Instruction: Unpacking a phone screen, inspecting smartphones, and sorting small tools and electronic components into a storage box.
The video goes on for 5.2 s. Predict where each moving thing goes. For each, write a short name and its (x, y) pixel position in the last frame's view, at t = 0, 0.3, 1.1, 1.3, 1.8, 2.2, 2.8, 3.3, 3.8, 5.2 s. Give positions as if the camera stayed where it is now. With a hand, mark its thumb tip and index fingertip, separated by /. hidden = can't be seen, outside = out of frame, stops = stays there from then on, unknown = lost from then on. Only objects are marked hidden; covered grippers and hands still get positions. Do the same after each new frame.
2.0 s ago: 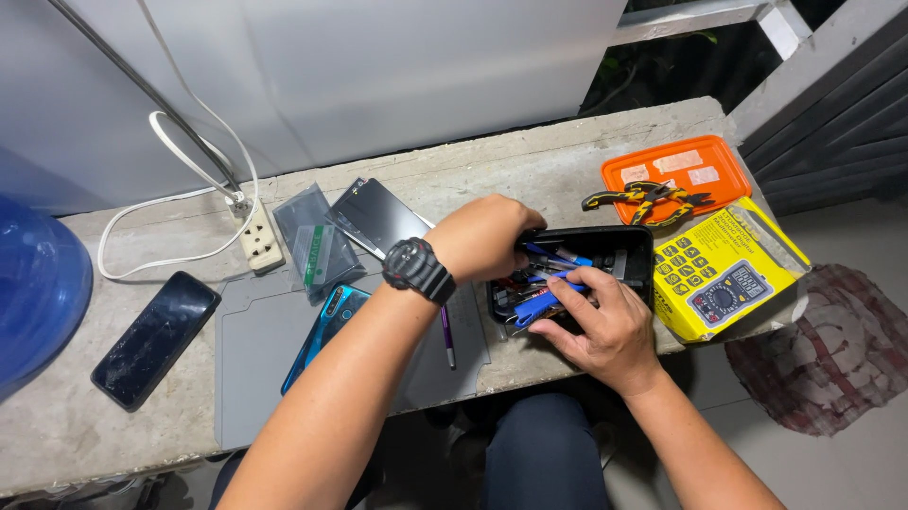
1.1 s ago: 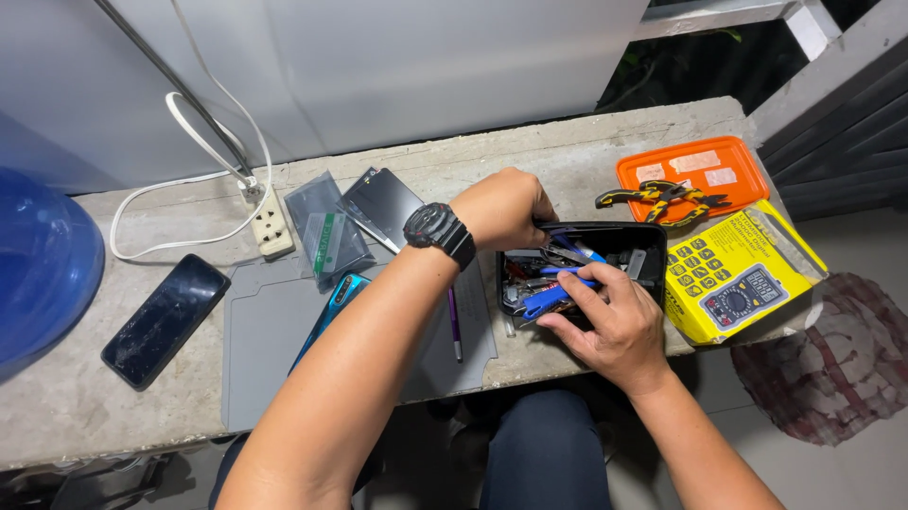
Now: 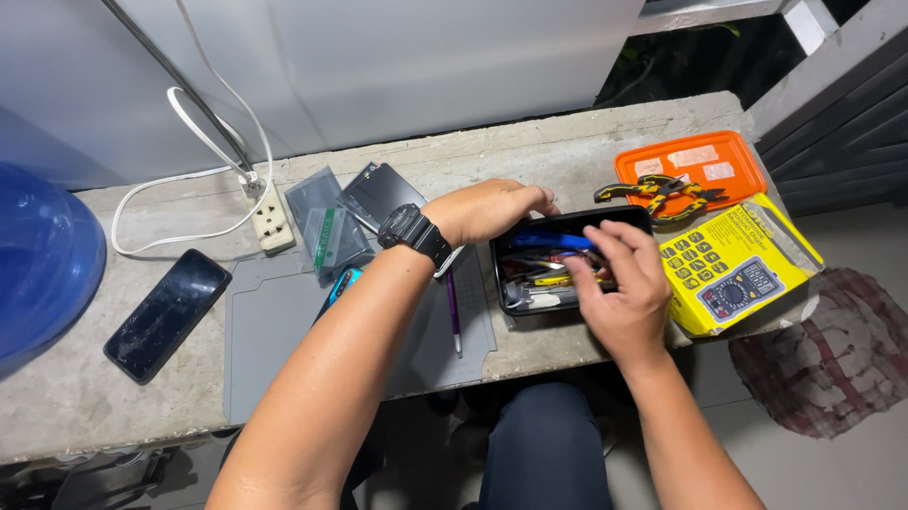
black plastic tool box: (573, 262) (568, 260) (566, 214) (551, 228) (549, 236) (545, 241) (543, 248) (532, 248) (540, 249) (548, 253)
bunch of small tools with blue cutter and red screwdriver: (556, 244) (582, 246) (542, 198) (520, 223) (516, 237) (510, 242) (498, 250) (500, 256) (515, 256) (532, 278)
metal tweezers: (645, 248) (651, 242) (639, 247) (633, 254) (632, 254) (628, 253) (634, 228) (554, 244) (556, 253) (614, 242)
yellow stick tool: hidden hidden hidden (558, 189) (545, 216) (539, 234) (524, 237) (517, 239) (538, 220) (554, 244)
left hand: (545, 198)/(557, 223) (575, 289)/(576, 202) (570, 213)/(542, 220) (580, 217)/(542, 218) (574, 241)/(533, 231) (543, 259)/(527, 239) (542, 244)/(513, 236) (532, 259)/(518, 250) (567, 251)/(531, 239) (500, 226)/(512, 234)
right hand: (571, 258)/(586, 230) (637, 233)/(615, 233) (620, 245)/(626, 235) (608, 249)/(608, 233) (610, 247)/(607, 236) (606, 248)/(607, 236) (630, 232)/(616, 224) (573, 247)/(574, 246) (558, 253)/(561, 251) (601, 254)/(602, 235)

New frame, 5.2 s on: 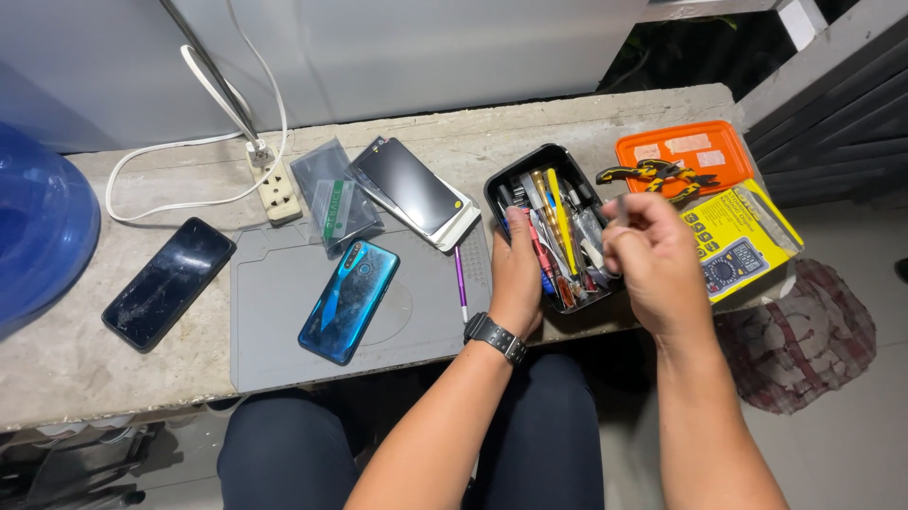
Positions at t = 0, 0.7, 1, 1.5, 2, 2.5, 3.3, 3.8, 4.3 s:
black plastic tool box: (555, 228) (553, 224) (555, 221) (560, 224) (556, 223) (512, 188) (485, 189) (479, 186) (458, 191)
bunch of small tools with blue cutter and red screwdriver: (539, 252) (533, 247) (543, 244) (559, 228) (598, 205) (604, 204) (562, 210) stops
metal tweezers: (619, 218) (598, 211) (588, 208) (575, 204) (617, 187) (621, 187) (586, 262) (571, 262) (564, 263)
yellow stick tool: (560, 220) (548, 194) (548, 191) (554, 203) (560, 216) (515, 188) (489, 191) (483, 188) (468, 189)
left hand: (512, 200)/(517, 211) (510, 207)/(520, 209) (514, 208)/(518, 216) (523, 201)/(520, 214) (526, 193)/(512, 215) (509, 156)/(483, 184) (469, 159)/(450, 186) (460, 156)/(445, 185) (422, 167)/(423, 187)
right hand: (607, 229)/(607, 211) (548, 258)/(553, 241) (543, 254)/(557, 244) (555, 237)/(571, 238) (601, 219)/(595, 215) (595, 214)/(606, 212) (616, 285)/(604, 265) (591, 284)/(587, 277) (578, 268)/(572, 257)

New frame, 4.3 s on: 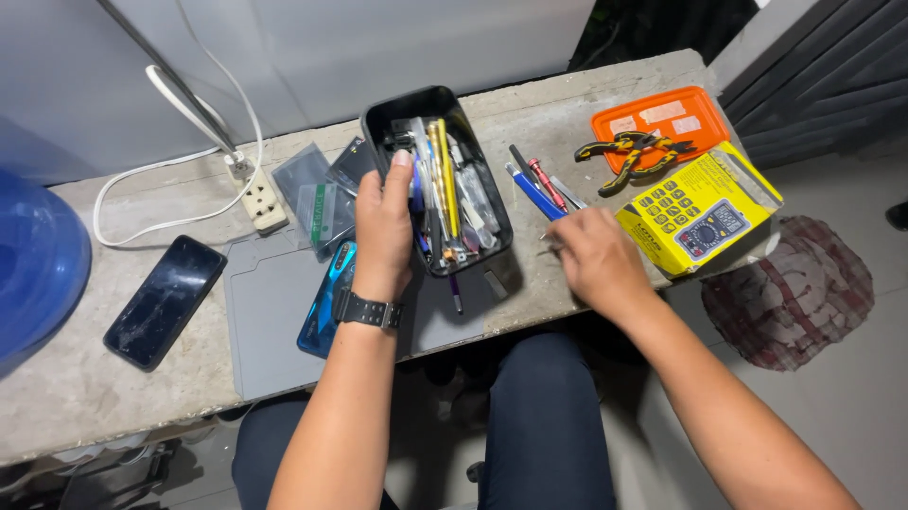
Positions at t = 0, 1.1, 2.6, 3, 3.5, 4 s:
black plastic tool box: (437, 181) (469, 254) (467, 265) (477, 271) stops
metal tweezers: (550, 242) (549, 228) (503, 272) (482, 288) (495, 285) (506, 296)
yellow stick tool: (447, 178) (477, 249) (474, 261) (468, 264) (471, 263) (475, 265)
left hand: (399, 162)/(403, 181) (411, 226)/(465, 224) (418, 235)/(463, 239) (431, 243)/(466, 236) (461, 298)/(457, 253) (466, 298)/(460, 254)
right hand: (565, 246)/(557, 236) (554, 226)/(554, 218) (504, 274)/(502, 268) (482, 293)/(471, 296) (503, 286)/(491, 286) (515, 295)/(502, 295)

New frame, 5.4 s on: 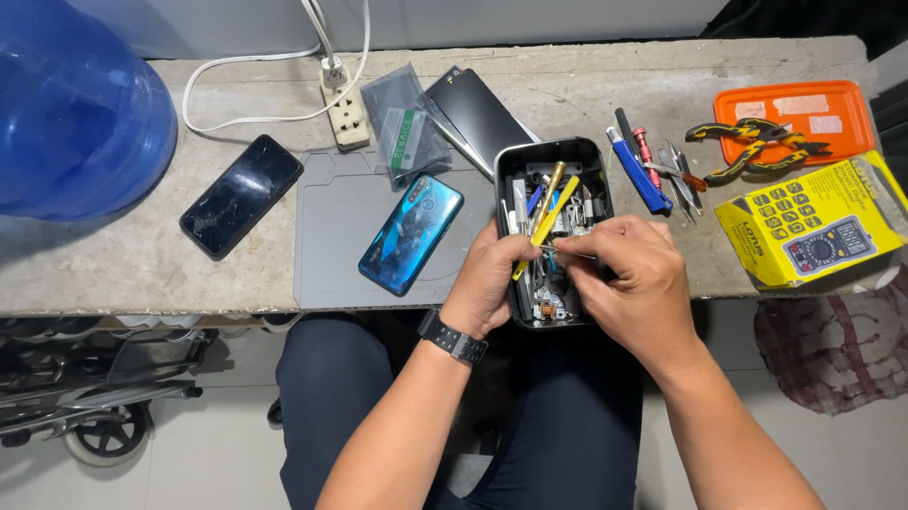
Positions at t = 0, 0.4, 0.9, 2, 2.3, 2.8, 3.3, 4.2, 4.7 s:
black plastic tool box: (555, 232) (557, 234) (558, 235) (563, 241) (569, 243) (570, 249) (570, 248) (573, 250) (578, 239)
metal tweezers: (560, 249) (576, 252) (575, 263) (586, 271) (568, 252) (572, 272) (597, 251) hidden hidden
yellow stick tool: (546, 227) (547, 227) (548, 226) (563, 240) (566, 225) (570, 220) (568, 216) (575, 227) (574, 216)
left hand: (544, 253)/(544, 212) (543, 256)/(545, 215) (543, 254)/(544, 217) (549, 252)/(551, 224) (553, 260)/(557, 229) (547, 276)/(554, 241) (547, 277)/(554, 240) (555, 229)/(555, 231) (561, 212)/(560, 222)
right hand: (571, 250)/(564, 250) (584, 254)/(577, 251) (590, 268)/(576, 267) (595, 273)/(585, 274) (579, 252)/(569, 256) (585, 271)/(573, 279) (598, 253)/(606, 251) (545, 298)/(553, 307) (660, 210)/(649, 203)

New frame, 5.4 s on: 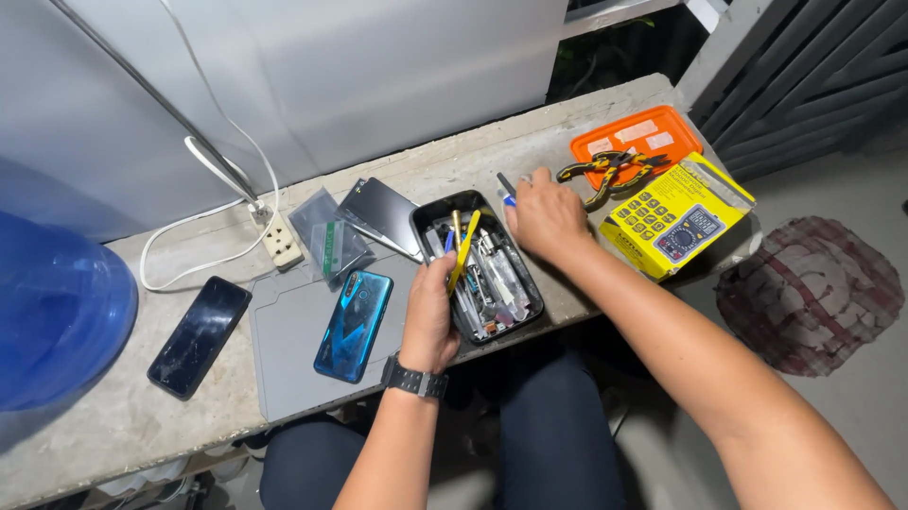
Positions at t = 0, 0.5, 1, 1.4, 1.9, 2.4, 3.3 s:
black plastic tool box: (477, 266) (536, 223) (525, 225) stops
metal tweezers: hidden hidden (551, 207) (476, 295) (452, 280) (468, 263) (468, 263)
blue-backed smartphone: (353, 326) (353, 326) (353, 326) (353, 326) (353, 326) (353, 326) (354, 304)
yellow stick tool: (464, 249) (525, 202) (523, 212) stops
left hand: (455, 254)/(458, 257) (517, 210)/(503, 214) (509, 231)/(493, 211) (439, 294)/(440, 287) (349, 337)/(344, 337) (360, 296)/(349, 299) (364, 319)/(352, 322)
right hand: (509, 210)/(527, 192) (592, 157)/(574, 151) (534, 216)/(530, 201) (455, 300)/(446, 292) (437, 282)/(425, 270) (372, 283)/(373, 268) (399, 288)/(375, 275)

